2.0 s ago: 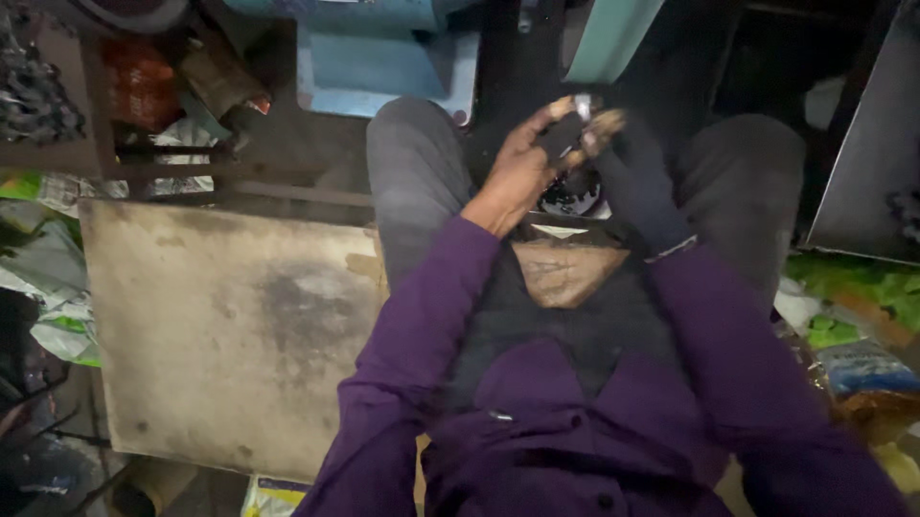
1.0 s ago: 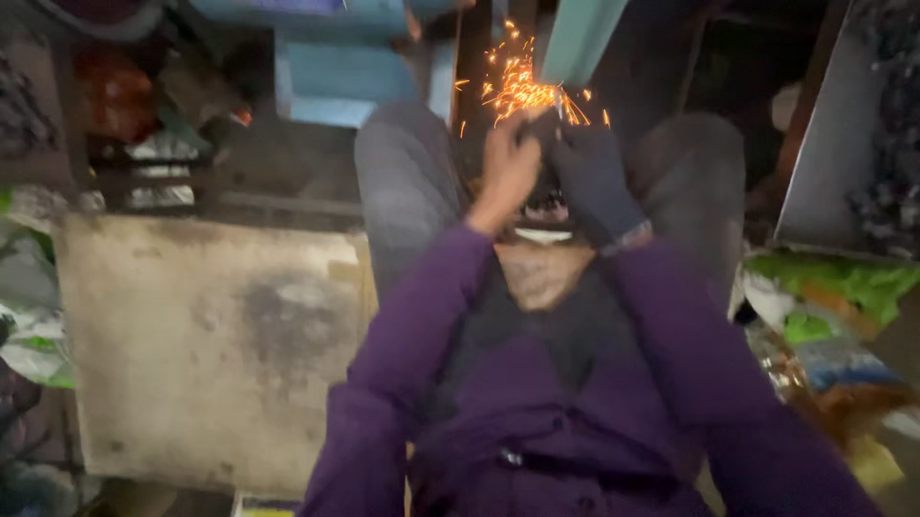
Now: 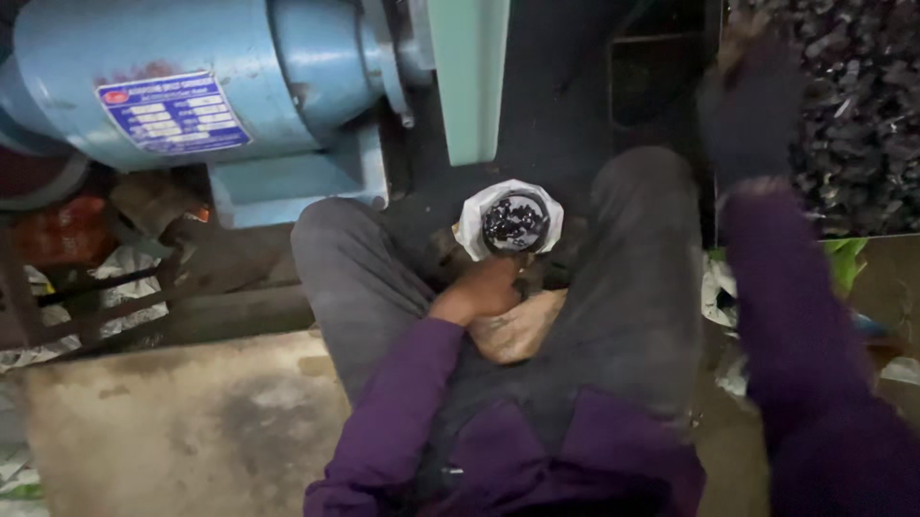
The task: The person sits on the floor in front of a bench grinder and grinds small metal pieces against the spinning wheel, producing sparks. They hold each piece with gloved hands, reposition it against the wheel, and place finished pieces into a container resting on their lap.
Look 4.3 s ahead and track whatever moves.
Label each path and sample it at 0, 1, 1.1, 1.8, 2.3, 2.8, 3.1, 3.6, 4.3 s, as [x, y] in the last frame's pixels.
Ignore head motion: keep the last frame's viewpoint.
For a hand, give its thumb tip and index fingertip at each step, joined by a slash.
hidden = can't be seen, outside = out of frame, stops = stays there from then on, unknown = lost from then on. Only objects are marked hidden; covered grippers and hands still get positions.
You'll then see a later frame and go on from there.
small metal piece: hidden [472, 211] [471, 217] [489, 163] [491, 162] [475, 203] [508, 153] [495, 159] [515, 141]
left hand: [517, 286]/[529, 259] [453, 200]/[454, 172] [457, 215]/[461, 177] [476, 205]/[477, 166] [472, 175]/[493, 154] [457, 198]/[462, 173] [504, 191]/[508, 158] [475, 190]/[484, 170] [486, 199]/[494, 162]
right hand: [701, 72]/[718, 43] [481, 212]/[478, 211] [480, 223]/[471, 228] [489, 190]/[482, 184] [496, 164]/[490, 188] [492, 198]/[480, 195] [526, 155]/[512, 158] [482, 196]/[487, 206] [528, 132]/[518, 137]

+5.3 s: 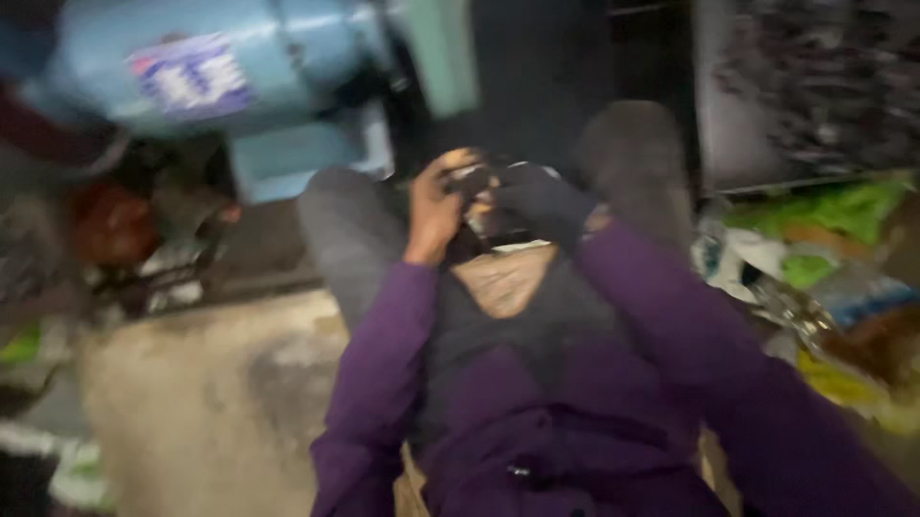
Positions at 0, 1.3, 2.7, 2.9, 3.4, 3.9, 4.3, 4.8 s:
small metal piece: [484, 180] [485, 133] [487, 154] [499, 106] hidden hidden hidden hidden
small metal piece: hidden hidden hidden hidden hidden [470, 161] [482, 128] [485, 136]
left hand: [465, 185]/[466, 155] [474, 155]/[485, 135] [466, 162]/[476, 143] [485, 165]/[488, 130] [520, 235]/[533, 196] [470, 164]/[468, 134] [471, 162]/[479, 145] [480, 154]/[492, 134]
right hand: [482, 191]/[479, 192] [496, 150]/[487, 146] [480, 158]/[491, 147] [502, 96]/[493, 106] [720, 126]/[723, 102] [483, 167]/[478, 169] [479, 140]/[472, 151] [489, 161]/[490, 162]

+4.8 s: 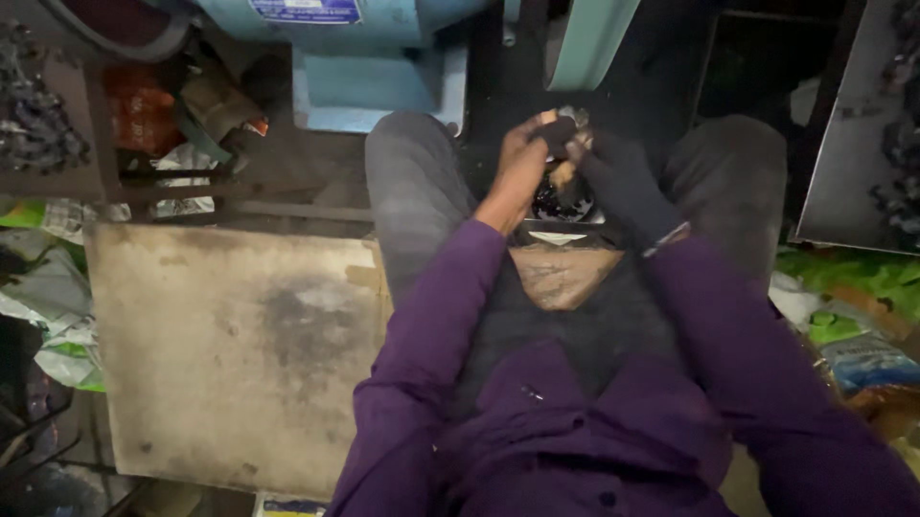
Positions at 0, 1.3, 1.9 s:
small metal piece: [572, 118] [583, 115] [564, 137]
left hand: [558, 136]/[576, 117] [563, 144]/[571, 110] [540, 141]/[560, 121]

